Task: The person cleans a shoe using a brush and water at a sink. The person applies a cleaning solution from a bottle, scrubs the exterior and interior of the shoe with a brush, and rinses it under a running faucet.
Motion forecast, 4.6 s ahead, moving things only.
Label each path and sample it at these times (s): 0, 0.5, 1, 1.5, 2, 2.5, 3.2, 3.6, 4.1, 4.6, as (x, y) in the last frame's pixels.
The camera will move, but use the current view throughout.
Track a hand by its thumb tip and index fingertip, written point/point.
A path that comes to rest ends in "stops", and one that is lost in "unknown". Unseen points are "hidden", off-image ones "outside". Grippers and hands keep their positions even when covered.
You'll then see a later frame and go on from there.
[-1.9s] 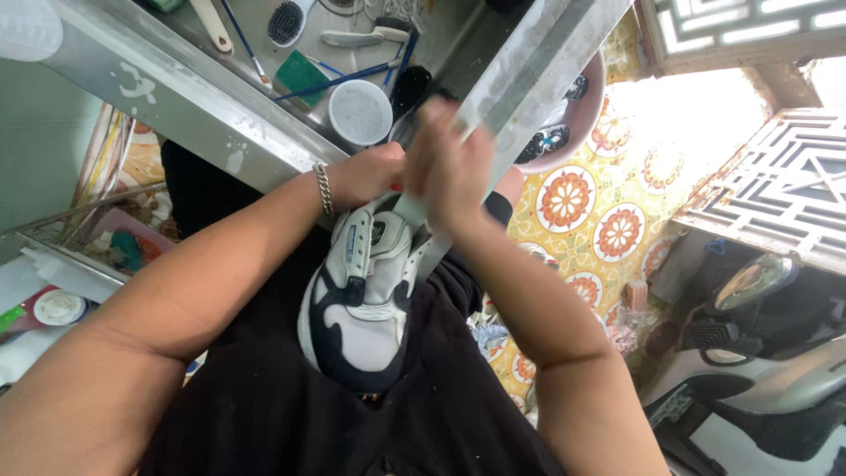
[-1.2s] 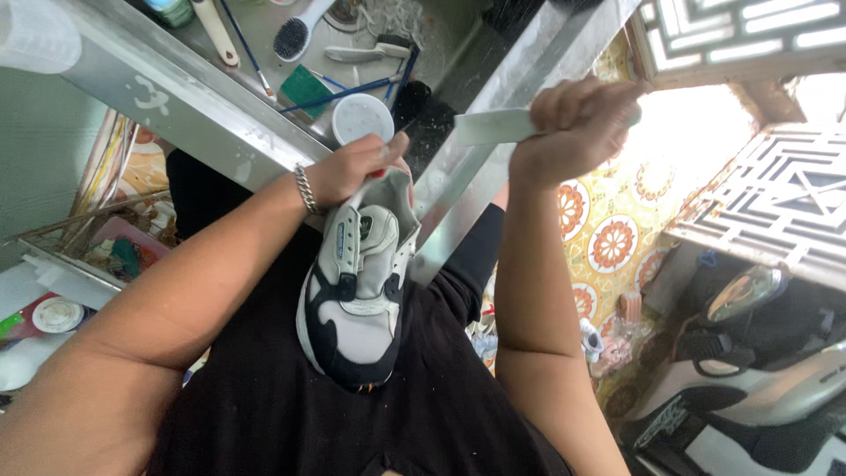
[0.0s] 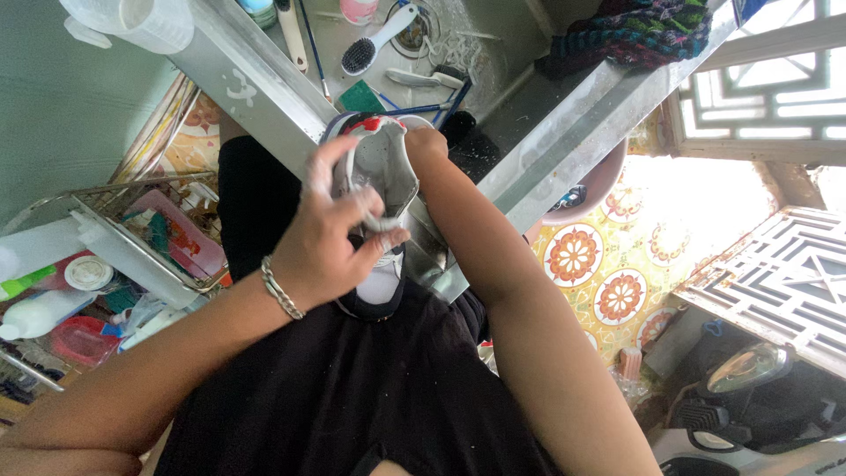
white sneaker with black, red and purple trim: (373, 205) (372, 205) (408, 192) (476, 159) (493, 218) (494, 214) (505, 206) stops
white rectangular scrub brush: hidden hidden hidden (536, 209) (486, 249) (503, 221) (504, 219) (509, 217) (508, 213) (514, 215)
left hand: (403, 234)/(372, 215) (362, 249)/(321, 230) (366, 226)/(369, 163) (431, 179)/(445, 122) (442, 261)/(490, 202) (446, 255)/(489, 191) (456, 256)/(501, 190) (452, 250)/(503, 190) stops
right hand: (397, 152)/(403, 153) (389, 150)/(396, 150) (483, 178)/(478, 155) (538, 232)/(543, 208) (484, 262)/(491, 245) (493, 237)/(507, 211) (488, 245)/(499, 226) (500, 232)/(508, 213) (488, 236)/(496, 222) (503, 241)/(519, 217)

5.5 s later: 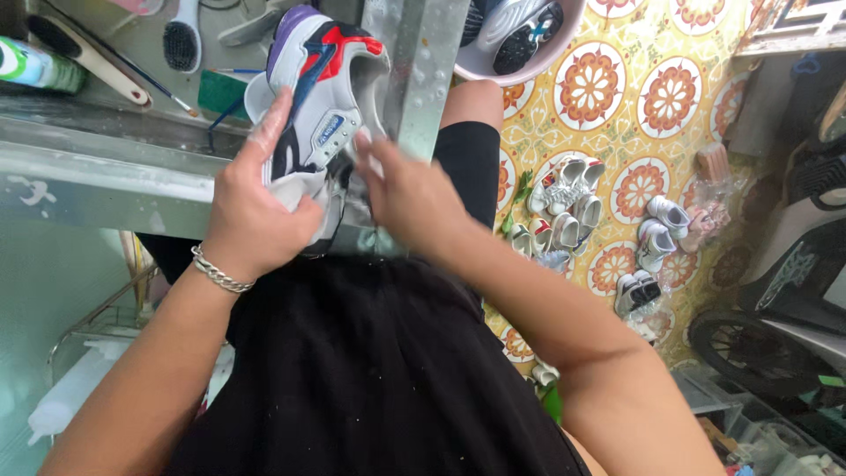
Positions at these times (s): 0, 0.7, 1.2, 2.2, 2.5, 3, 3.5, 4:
white sneaker with black, red and purple trim: (317, 112) (295, 132) (303, 152) (97, 182) (96, 136) outside (95, 80) (44, 67)
white rectangular scrub brush: (368, 152) (334, 166) (369, 200) (153, 172) (52, 144) outside hidden hidden
pale blue oval brush with dark bristles: (185, 26) (185, 26) (185, 26) (185, 26) (185, 26) (185, 26) outside (213, 47)
left hand: (310, 194)/(289, 93) (294, 198)/(256, 100) (270, 235)/(247, 148) outside/(130, 152) outside/(47, 75) outside/(29, 106) (84, 163)/(125, 111) (7, 116)/(64, 65)
right hand: (366, 168)/(362, 138) (339, 185)/(339, 155) (359, 233)/(369, 179) (204, 142)/(119, 118) (20, 42)/outside (272, 7)/outside (201, 65)/(179, 43) (237, 64)/(223, 42)

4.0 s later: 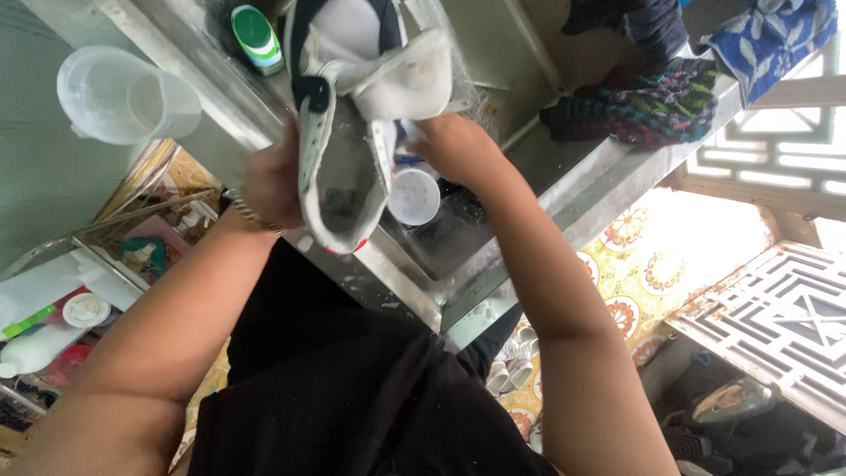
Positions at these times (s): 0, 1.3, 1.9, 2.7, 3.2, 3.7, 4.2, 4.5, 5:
white sneaker with black, red and purple trim: (348, 112) (474, 184) (494, 191) (495, 196) (502, 207) (496, 201) (499, 204) (502, 215) (501, 208)
pale blue oval brush with dark bristles: (411, 132) (494, 269) (484, 293) (501, 279) (541, 262) (499, 280) (495, 290) (521, 281) (545, 269)
left hand: (294, 119)/(358, 119) (451, 175)/(471, 177) (475, 182)/(493, 185) (476, 182)/(491, 186) (477, 194)/(491, 201) (473, 184)/(490, 191) (480, 192)/(487, 199) (479, 198)/(486, 208) (479, 184)/(500, 192)
right hand: (416, 153)/(417, 131) (480, 254)/(498, 230) (485, 285)/(498, 272) (498, 285)/(508, 269) (530, 255)/(533, 250) (496, 280)/(501, 276) (502, 281)/(508, 273) (503, 272)/(507, 262) (518, 257)/(524, 246)

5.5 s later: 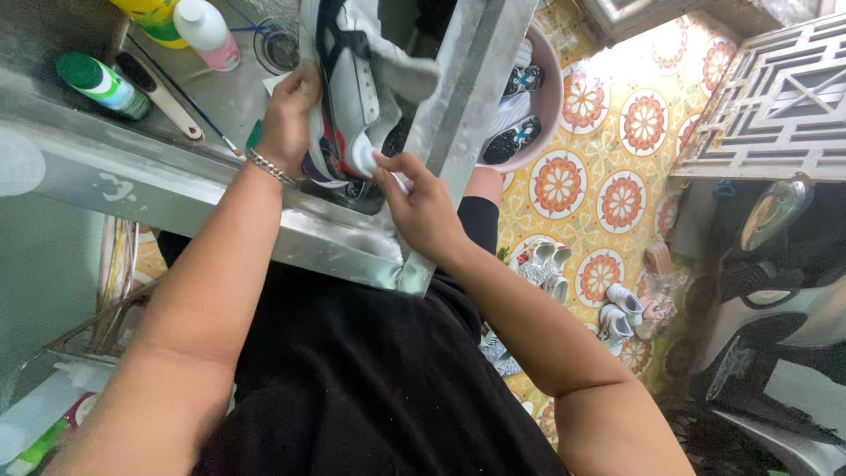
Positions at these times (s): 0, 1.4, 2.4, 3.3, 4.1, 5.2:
white sneaker with black, red and purple trim: (348, 82) (380, 115) (330, 166) (312, 214) (312, 226) (315, 220)
pale blue oval brush with dark bristles: (377, 165) (422, 146) (365, 156) (291, 217) (297, 233) (331, 221)
left hand: (312, 67)/(343, 77) (356, 96)/(375, 108) (320, 137)/(344, 148) (309, 248)/(286, 186) (300, 250)/(277, 194) (290, 251)/(269, 188)
right hand: (383, 169)/(386, 157) (425, 164)/(431, 154) (406, 170)/(391, 154) (326, 230)/(319, 214) (336, 241)/(316, 225) (348, 233)/(336, 222)

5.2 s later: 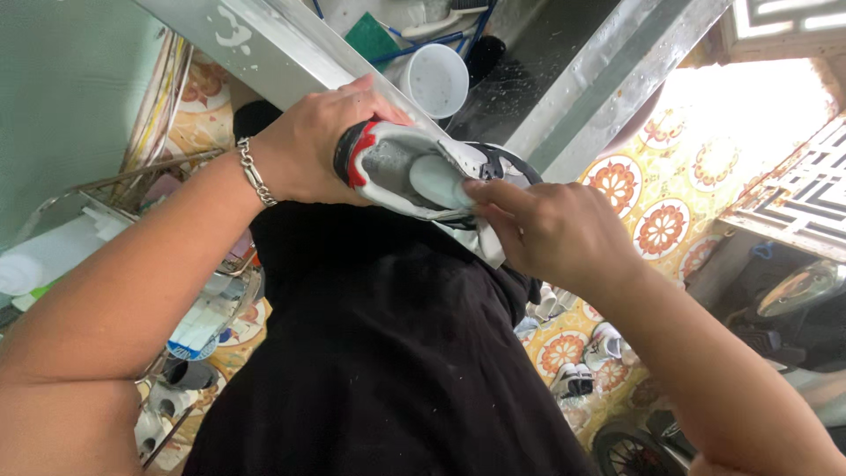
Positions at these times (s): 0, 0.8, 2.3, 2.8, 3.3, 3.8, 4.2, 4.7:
white sneaker with black, red and purple trim: (430, 178) (419, 167) (433, 170) (424, 164) (421, 159) (435, 156) (460, 155) (448, 131)
pale blue oval brush with dark bristles: (453, 188) (410, 170) (451, 195) (421, 160) (411, 153) (486, 168) (593, 161) (516, 118)
left hand: (388, 200)/(399, 127) (389, 197)/(406, 125) (391, 197)/(404, 123) (390, 195)/(401, 118) (387, 189)/(404, 110) (391, 197)/(400, 114) (433, 214)/(396, 136) (385, 155)/(378, 141)
right hand: (468, 208)/(458, 191) (455, 196)/(429, 162) (462, 210)/(449, 193) (462, 191)/(439, 162) (455, 185)/(432, 155) (511, 200)/(505, 171) (526, 187)/(546, 195) (487, 170)/(519, 138)

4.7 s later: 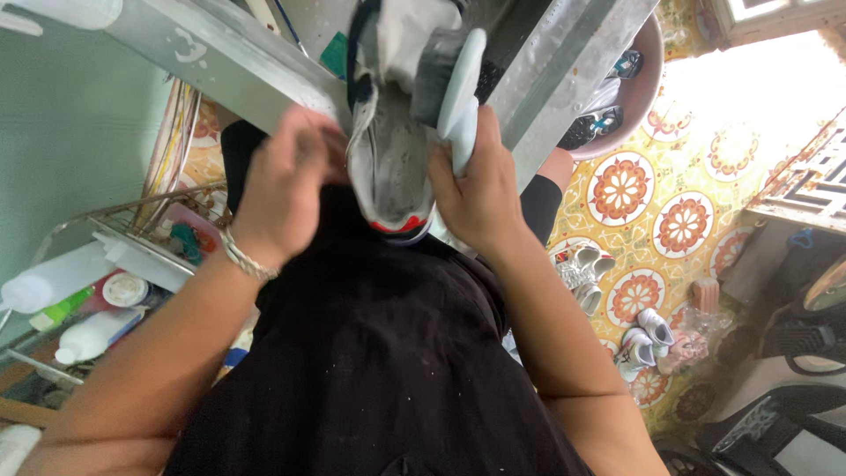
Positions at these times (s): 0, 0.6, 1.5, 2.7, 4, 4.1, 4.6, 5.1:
white sneaker with black, red and purple trim: (394, 119) (324, 110) (258, 127) (461, 141) (464, 135) (469, 138) stops
pale blue oval brush with dark bristles: (456, 99) (377, 162) hidden (469, 180) (492, 146) (472, 183) (505, 138) (483, 184)
left hand: (325, 142)/(333, 137) (277, 137)/(277, 63) (219, 178)/(191, 92) (451, 174)/(474, 80) (448, 202)/(479, 67) stops
right hand: (438, 153)/(462, 117) (421, 121)/(401, 97) (384, 111)/(388, 107) (465, 213)/(452, 191) (475, 166)/(490, 142) (463, 204)/(477, 169) (492, 151)/(508, 121) (471, 198)/(484, 165)

